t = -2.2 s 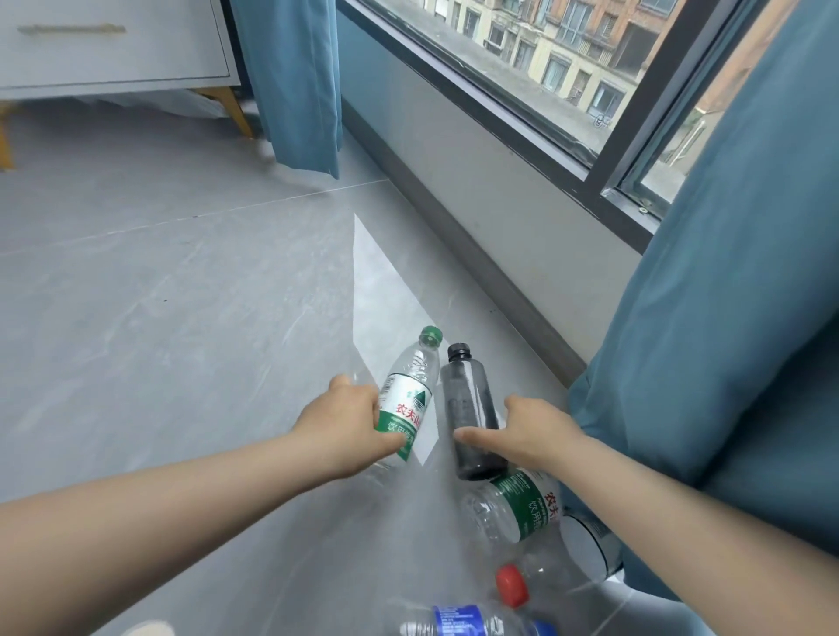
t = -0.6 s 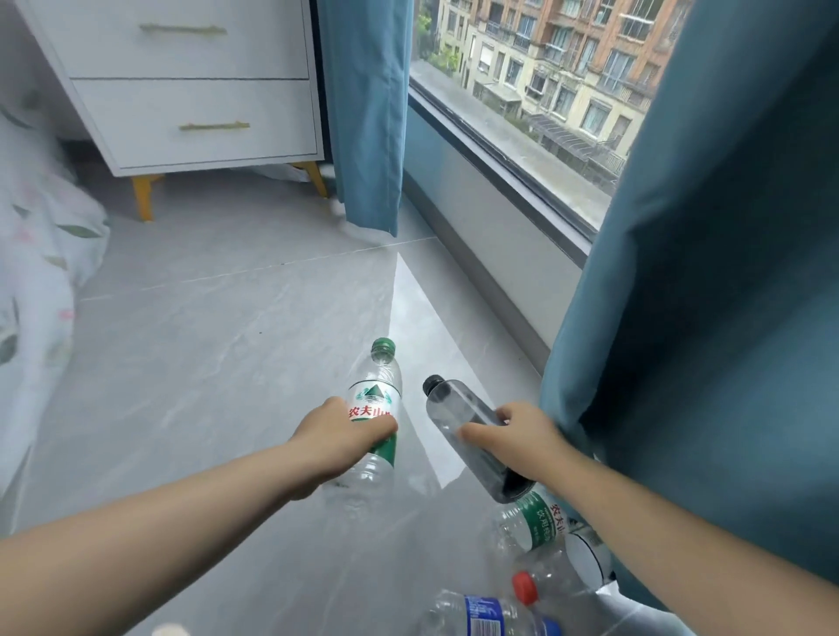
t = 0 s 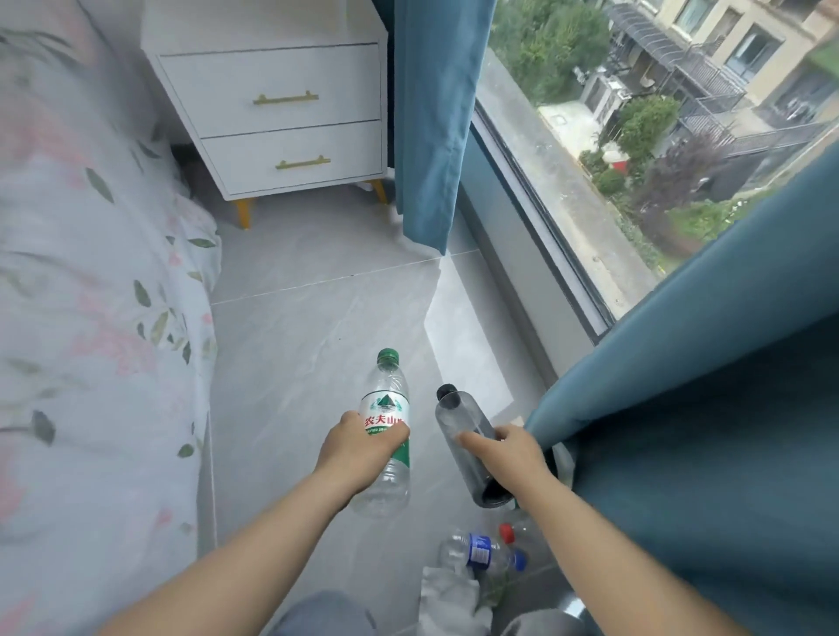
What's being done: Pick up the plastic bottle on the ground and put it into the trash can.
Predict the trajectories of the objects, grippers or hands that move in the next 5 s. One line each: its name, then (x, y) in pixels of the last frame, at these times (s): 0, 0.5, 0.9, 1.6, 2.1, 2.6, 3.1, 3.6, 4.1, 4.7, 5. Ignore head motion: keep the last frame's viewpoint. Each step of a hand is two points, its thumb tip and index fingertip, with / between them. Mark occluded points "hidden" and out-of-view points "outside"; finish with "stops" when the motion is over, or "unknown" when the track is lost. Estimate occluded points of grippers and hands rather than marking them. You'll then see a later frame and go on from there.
clear bottle with green cap and label: (384, 430) (344, 436) hidden hidden hidden hidden hidden hidden hidden hidden hidden
dark gray bottle with black cap: (472, 445) (710, 522) hidden hidden hidden hidden hidden hidden hidden hidden hidden
left hand: (401, 424)/(376, 428) (453, 450)/(323, 431) unknown
right hand: (463, 435)/(491, 450) (715, 494)/(803, 589) unknown

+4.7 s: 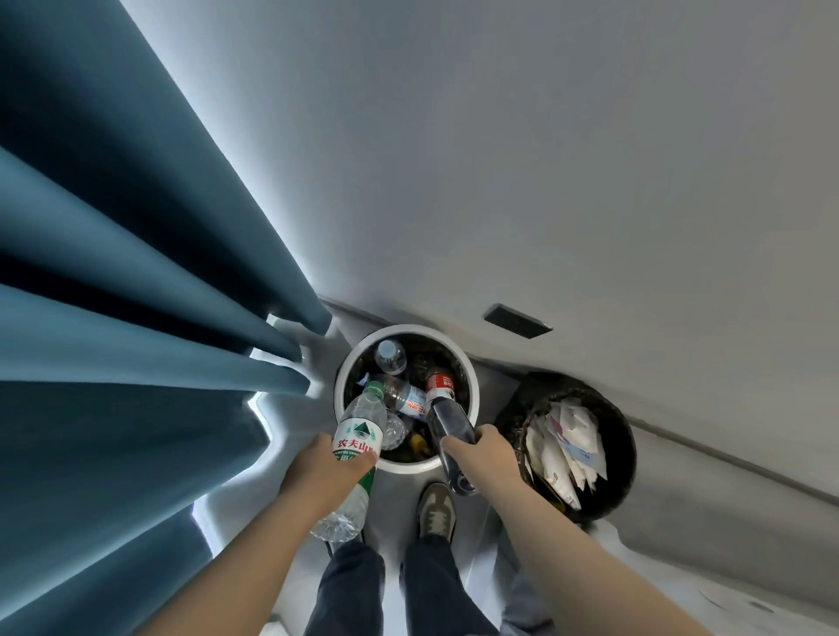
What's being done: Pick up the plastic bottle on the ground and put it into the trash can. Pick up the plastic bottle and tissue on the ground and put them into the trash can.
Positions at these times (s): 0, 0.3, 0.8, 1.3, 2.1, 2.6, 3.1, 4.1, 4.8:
clear bottle with green cap and label: (355, 452) (360, 442) (361, 425) (386, 408) (408, 382) (402, 389) (402, 389) hidden hidden
dark gray bottle with black cap: (452, 438) (445, 419) (418, 399) (418, 399) (418, 399) (418, 399) (418, 399) hidden hidden
left hand: (374, 449)/(343, 447) (376, 439)/(349, 439) (374, 424)/(351, 422) (396, 408)/(373, 398) (410, 393)/(394, 359) (401, 418)/(391, 398) (381, 493)/(371, 453) unknown
right hand: (445, 435)/(467, 435) (435, 417)/(464, 408) (424, 408)/(444, 394) (441, 432)/(455, 419) (445, 423)/(456, 414) (448, 424)/(459, 406) (465, 480)/(460, 441) unknown

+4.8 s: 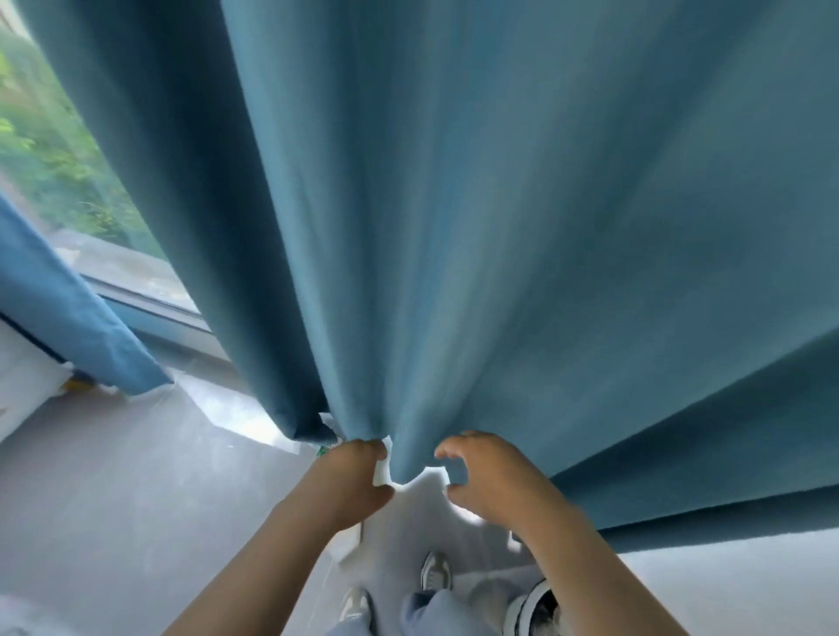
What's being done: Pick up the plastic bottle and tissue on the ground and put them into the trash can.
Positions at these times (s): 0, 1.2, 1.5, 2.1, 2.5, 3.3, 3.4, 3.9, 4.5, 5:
small clear bottle with blue label: hidden (330, 497) (330, 497) (330, 497) (330, 497) (334, 487) (337, 481) (350, 478) (349, 480) (318, 462)
crumpled white tissue: hidden (338, 530) (338, 530) (338, 530) (338, 530) (338, 530) (338, 530) (340, 535) (330, 530) (293, 506)
left hand: (391, 483)/(391, 456) (305, 464)/(286, 454) (293, 487)/(282, 481) (300, 504)/(294, 494) (319, 523)/(314, 510) (346, 539)/(341, 505) (348, 540)/(344, 501) (343, 540)/(357, 510) (329, 527)/(327, 523) (289, 506)/(284, 506)
right hand: (447, 476)/(432, 445) (343, 426)/(324, 424) (332, 449)/(321, 445) (326, 476)/(316, 475) (334, 496)/(330, 491) (339, 495)/(333, 482) (341, 489)/(330, 474) (354, 488)/(347, 472) (353, 489)/(347, 474) (324, 470)/(318, 456)

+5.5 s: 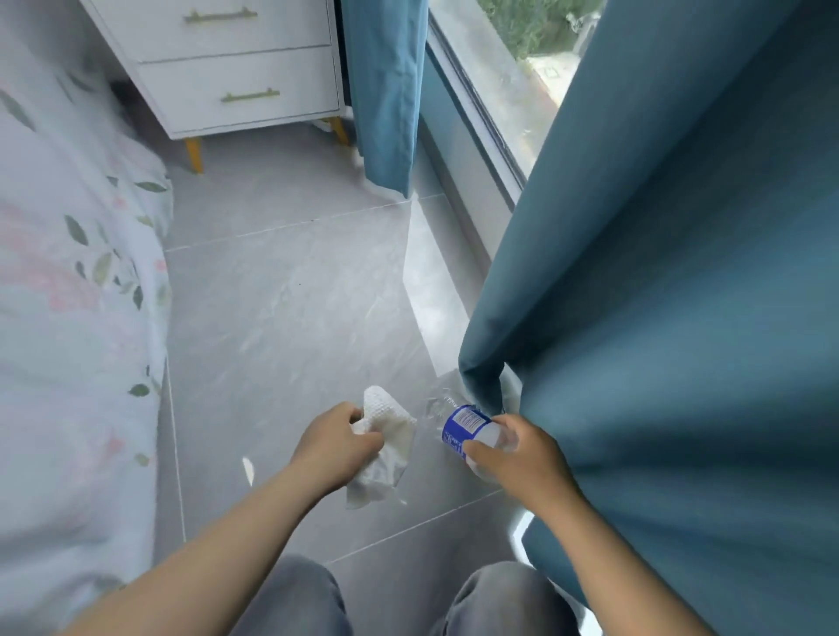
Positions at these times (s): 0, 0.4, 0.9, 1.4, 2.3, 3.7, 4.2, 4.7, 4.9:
small clear bottle with blue label: (468, 430) (635, 492) hidden hidden hidden hidden outside outside outside
left hand: (373, 434)/(366, 432) (311, 538)/(266, 546) unknown
right hand: (466, 444)/(483, 428) (713, 582)/(729, 510) unknown

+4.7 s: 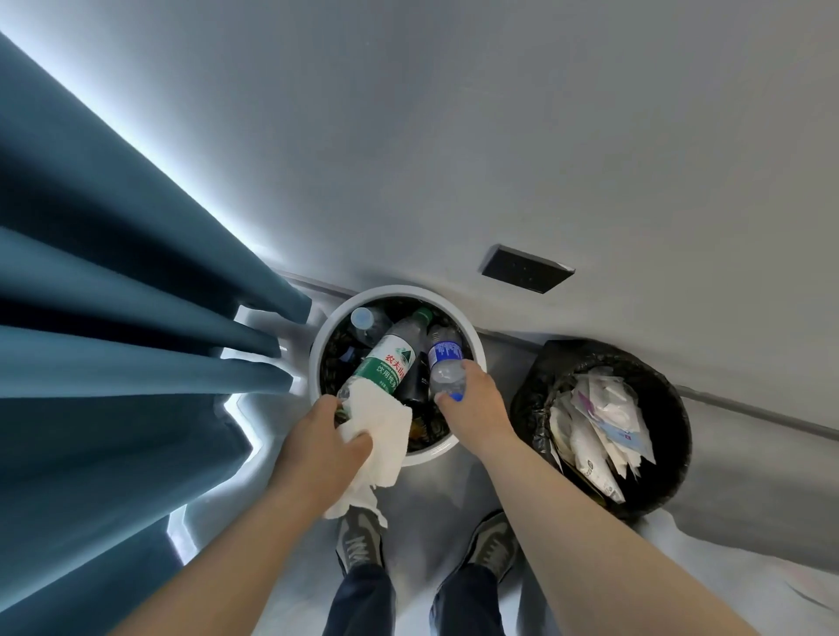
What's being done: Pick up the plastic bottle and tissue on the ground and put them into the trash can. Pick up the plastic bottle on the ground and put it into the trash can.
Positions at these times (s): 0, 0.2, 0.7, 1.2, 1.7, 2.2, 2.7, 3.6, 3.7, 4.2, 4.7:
crumpled white tissue: (374, 442) (391, 430) (490, 408) (608, 423) (679, 453) (668, 429) (668, 429) hidden hidden hidden hidden
left hand: (364, 425)/(348, 413) (384, 415)/(366, 399) (480, 399)/(474, 408) (588, 418)/(579, 424) (598, 432)/(590, 445) (590, 451)/(563, 448) (607, 489)/(575, 454) unknown
right hand: (440, 391)/(457, 359) (458, 397)/(468, 375) (541, 460)/(555, 416) (597, 485)/(602, 433) (659, 482)/(662, 488) (661, 455)/(678, 440) (708, 520)/(702, 476) unknown

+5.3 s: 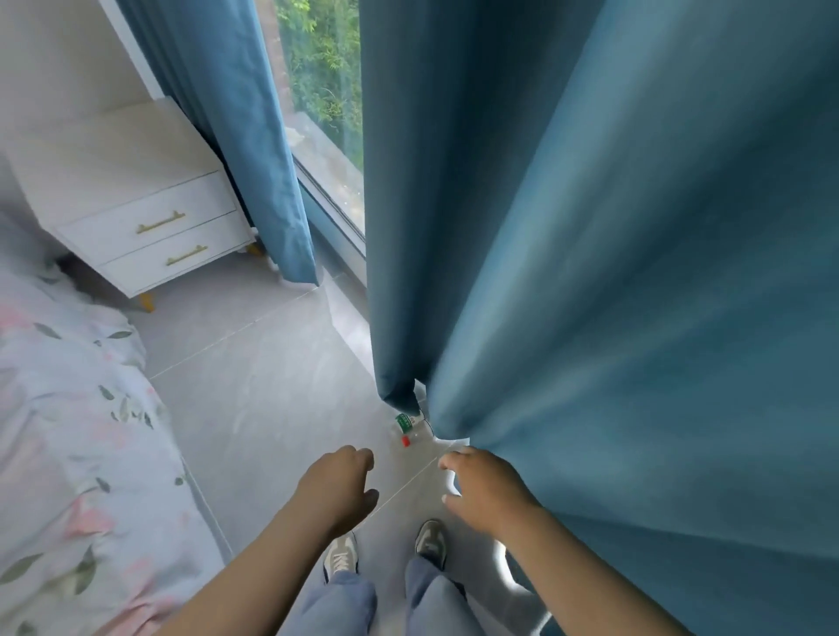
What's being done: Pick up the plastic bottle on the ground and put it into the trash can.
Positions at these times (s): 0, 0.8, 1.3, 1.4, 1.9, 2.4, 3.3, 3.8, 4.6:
clear bottle with green cap and label: (406, 422) (406, 422) (406, 422) (406, 422) (406, 422) (408, 416) (396, 409) (376, 424) (430, 467)
clear bottle with red cap: (418, 434) (418, 434) (418, 434) (418, 434) (418, 434) (422, 431) (422, 417) (403, 431) (479, 498)
left hand: (376, 484)/(372, 459) (372, 447)/(370, 438) (396, 427)/(405, 414) (400, 431)/(409, 417) (400, 423)/(409, 409) (401, 427)/(398, 408) (394, 425)/(386, 411) (377, 436)/(361, 431) (420, 493)/(403, 449)
right hand: (444, 485)/(441, 459) (414, 451)/(413, 436) (407, 443)/(407, 432) (410, 445)/(410, 432) (414, 451)/(411, 433) (416, 454)/(412, 439) (423, 450)/(415, 440) (419, 442)/(411, 430) (494, 553)/(494, 516)

